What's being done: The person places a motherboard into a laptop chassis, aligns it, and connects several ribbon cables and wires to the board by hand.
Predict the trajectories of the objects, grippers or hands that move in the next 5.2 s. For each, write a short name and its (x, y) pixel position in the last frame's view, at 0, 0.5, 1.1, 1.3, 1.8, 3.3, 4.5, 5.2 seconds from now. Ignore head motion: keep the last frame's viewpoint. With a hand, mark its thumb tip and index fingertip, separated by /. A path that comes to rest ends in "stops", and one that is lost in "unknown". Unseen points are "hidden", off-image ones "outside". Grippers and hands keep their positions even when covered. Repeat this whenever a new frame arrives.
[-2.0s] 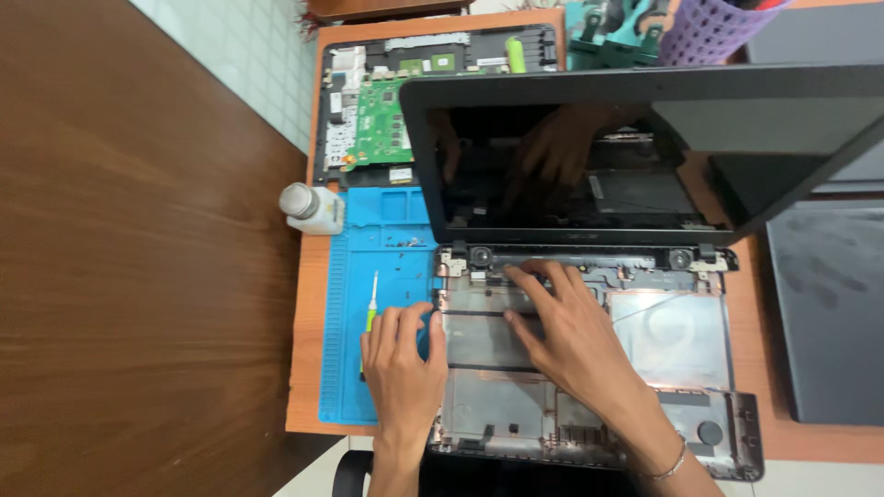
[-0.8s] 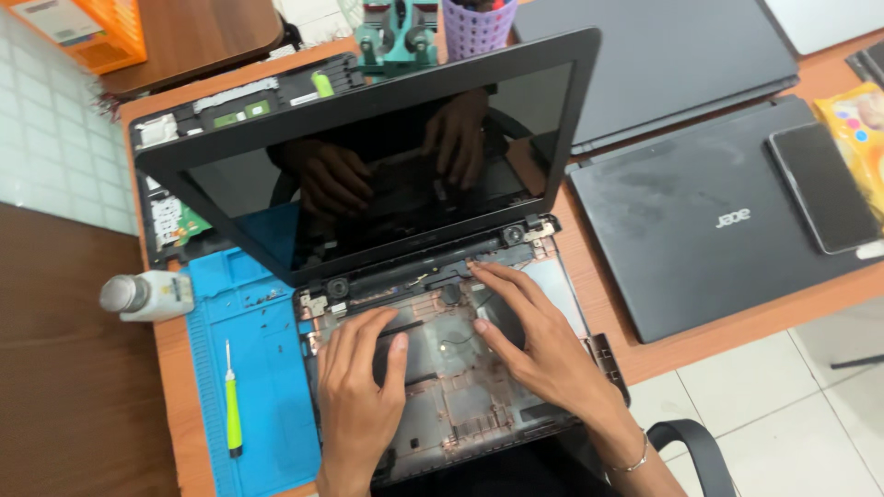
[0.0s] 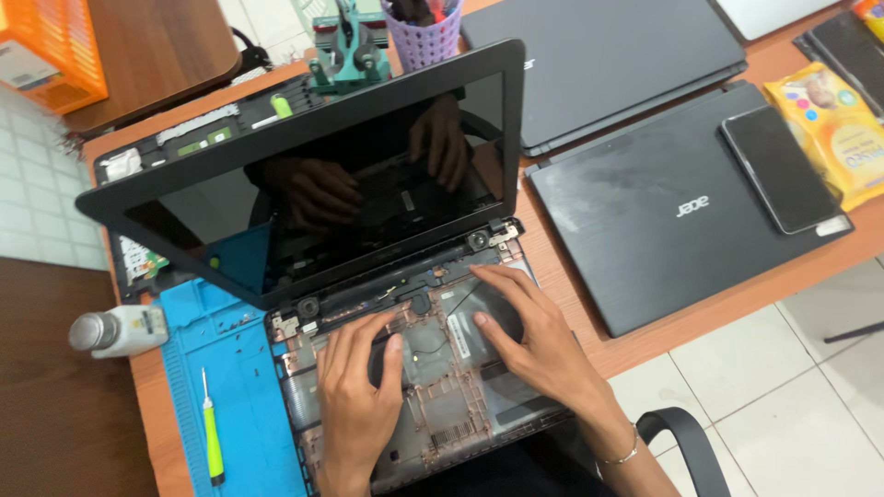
left hand: (396, 341)/(388, 316) (400, 337)/(395, 315) (297, 362)/(287, 350) (280, 379)/(265, 365) (279, 381)/(267, 364) (293, 381)/(278, 365) (280, 326)/(273, 308) (214, 259)/(218, 253)
right hand: (476, 318)/(475, 269) (489, 308)/(487, 268) (501, 292)/(508, 244) (500, 288)/(514, 233) (502, 288)/(513, 236) (452, 306)/(453, 254) (380, 293)/(376, 244) (316, 232)/(314, 202)

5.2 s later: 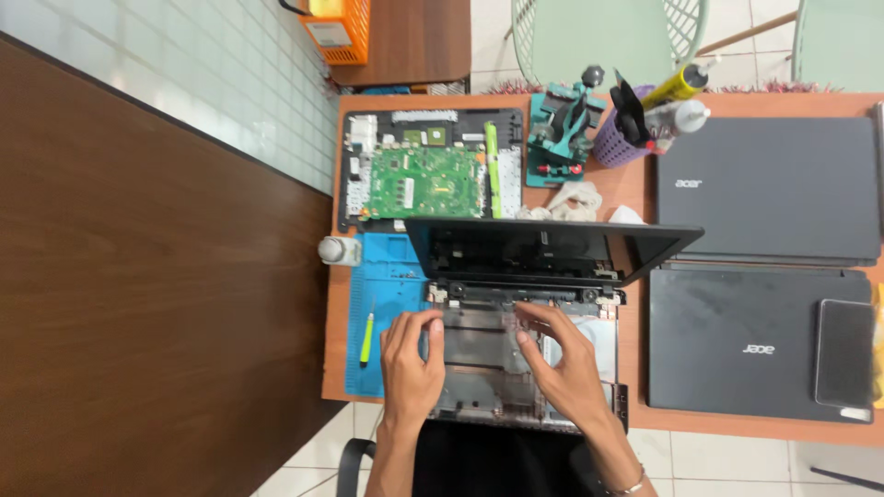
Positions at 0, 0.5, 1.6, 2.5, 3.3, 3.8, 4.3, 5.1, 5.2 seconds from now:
green laptop motherboard: (425, 184) (425, 184) (420, 186) (406, 184) (381, 183) (350, 180) (377, 229) (504, 389) (508, 396)
long green and black battery pack: (493, 173) (493, 173) (498, 171) (497, 170) (497, 170) (480, 122) (558, 126) (591, 354) (593, 358)
left hand: (437, 324)/(438, 317) (378, 231)/(379, 229) (365, 202)/(354, 190) (348, 209)/(347, 205) (321, 217)/(326, 211) (285, 226)/(285, 216) (291, 270)/(295, 258) (444, 403)/(443, 392) (444, 410)/(445, 399)
right hand: (519, 335)/(520, 307) (538, 207)/(537, 196) (486, 178)/(481, 160) (495, 180)/(488, 153) (491, 194)/(511, 185) (484, 150)/(499, 137) (563, 176)/(576, 158) (613, 383)/(602, 355) (616, 390)/(602, 358)

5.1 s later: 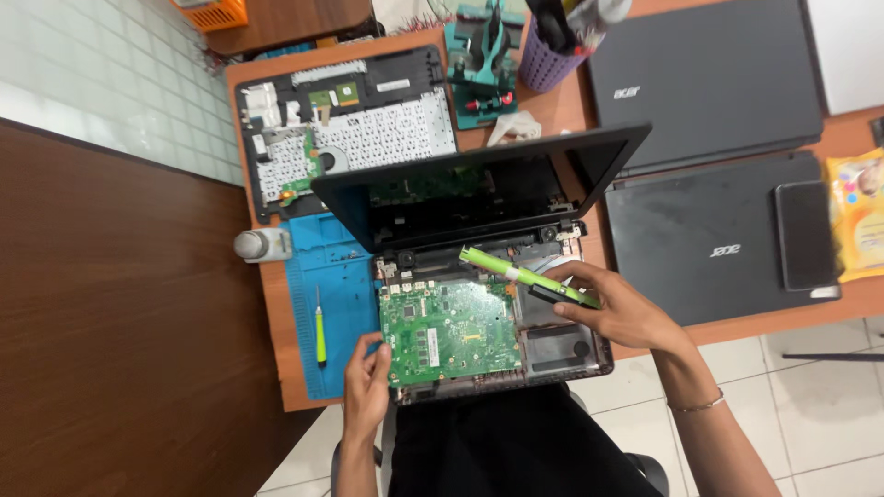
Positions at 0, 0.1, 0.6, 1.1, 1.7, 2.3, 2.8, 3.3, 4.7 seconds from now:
green laptop motherboard: (449, 330) (451, 335) (452, 354) (452, 351) (463, 364) stops
long green and black battery pack: (530, 280) (531, 283) (521, 295) (518, 296) (498, 302) (502, 301) (518, 293) (556, 292) (503, 265)
left hand: (386, 347)/(388, 337) (385, 352)/(388, 344) (381, 361)/(376, 361) (383, 359)/(373, 382) (406, 318)/(387, 293) (430, 297)/(429, 282) (489, 314)/(489, 295) (504, 342)/(501, 310) (456, 292)/(455, 260)
right hand: (553, 311)/(544, 285) (556, 317)/(544, 288) (548, 322)/(536, 291) (551, 319)/(531, 288) (546, 327)/(509, 298) (552, 325)/(517, 293) (529, 331)/(518, 307) (541, 319)/(534, 287) (569, 272)/(570, 246)

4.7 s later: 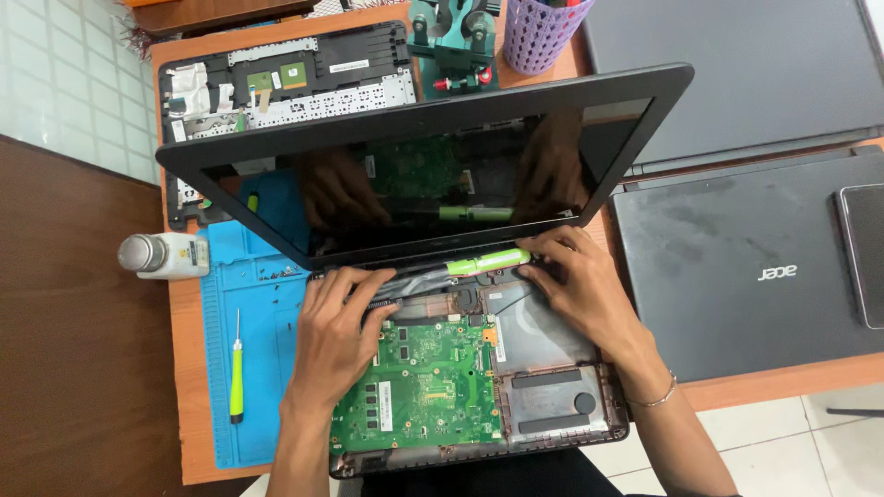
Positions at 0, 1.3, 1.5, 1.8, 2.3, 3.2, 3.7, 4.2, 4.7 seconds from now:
left hand: (393, 306)/(387, 269) (391, 291)/(383, 273) (379, 292)/(381, 275) (378, 295)/(374, 277) (379, 297)/(379, 293) (394, 310)/(393, 288) (386, 287)/(389, 270) (394, 286)/(389, 274) (389, 294)/(383, 291)
right hand: (522, 272)/(520, 243) (527, 262)/(520, 250) (525, 263)/(520, 251) (525, 265)/(523, 256) (527, 270)/(521, 259) (524, 269)/(520, 259) (520, 262)/(523, 247) (518, 266)/(519, 250) (517, 274)/(517, 265)

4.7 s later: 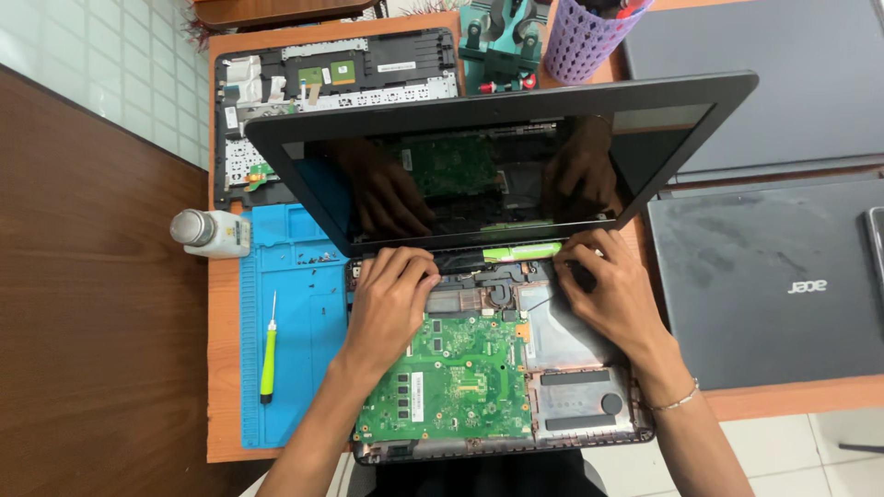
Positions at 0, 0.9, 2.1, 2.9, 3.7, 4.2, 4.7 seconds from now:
left hand: (436, 280)/(430, 276) (384, 281)/(379, 270) (407, 274)/(400, 277) (410, 282)/(409, 275) (377, 297)/(408, 270) (368, 301)/(379, 281) (364, 337)/(363, 313)
right hand: (562, 268)/(563, 259) (559, 261)/(562, 246) (566, 260)/(562, 244) (561, 264)/(558, 250) (572, 265)/(565, 255) (569, 267)/(559, 253) (551, 302)/(546, 277)

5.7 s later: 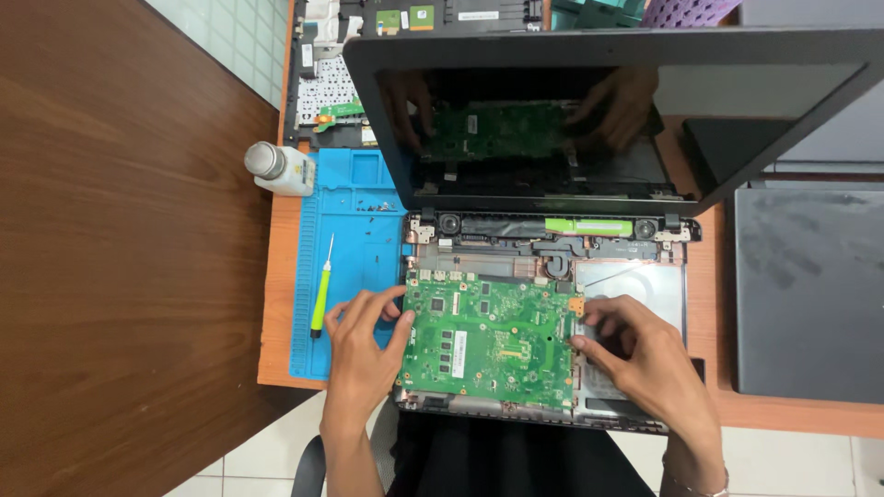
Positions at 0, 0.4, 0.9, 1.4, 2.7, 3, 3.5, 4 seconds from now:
green laptop motherboard: (490, 340) (488, 340) (504, 353) (505, 340) (462, 357) (464, 357) (469, 350) (467, 346)
left hand: (411, 316)/(407, 292) (410, 315)/(406, 294) (409, 302)/(409, 277) (407, 353)/(408, 348) (395, 389)/(392, 409) (397, 388)/(392, 409) (402, 382)/(399, 401) (394, 371)/(395, 396)
right hand: (571, 342)/(585, 312) (564, 363)/(578, 306) (588, 357)/(583, 292) (589, 332)/(580, 281) (521, 351)/(525, 282) (523, 351)/(527, 280) (529, 343)/(537, 273) (526, 338)/(537, 274)

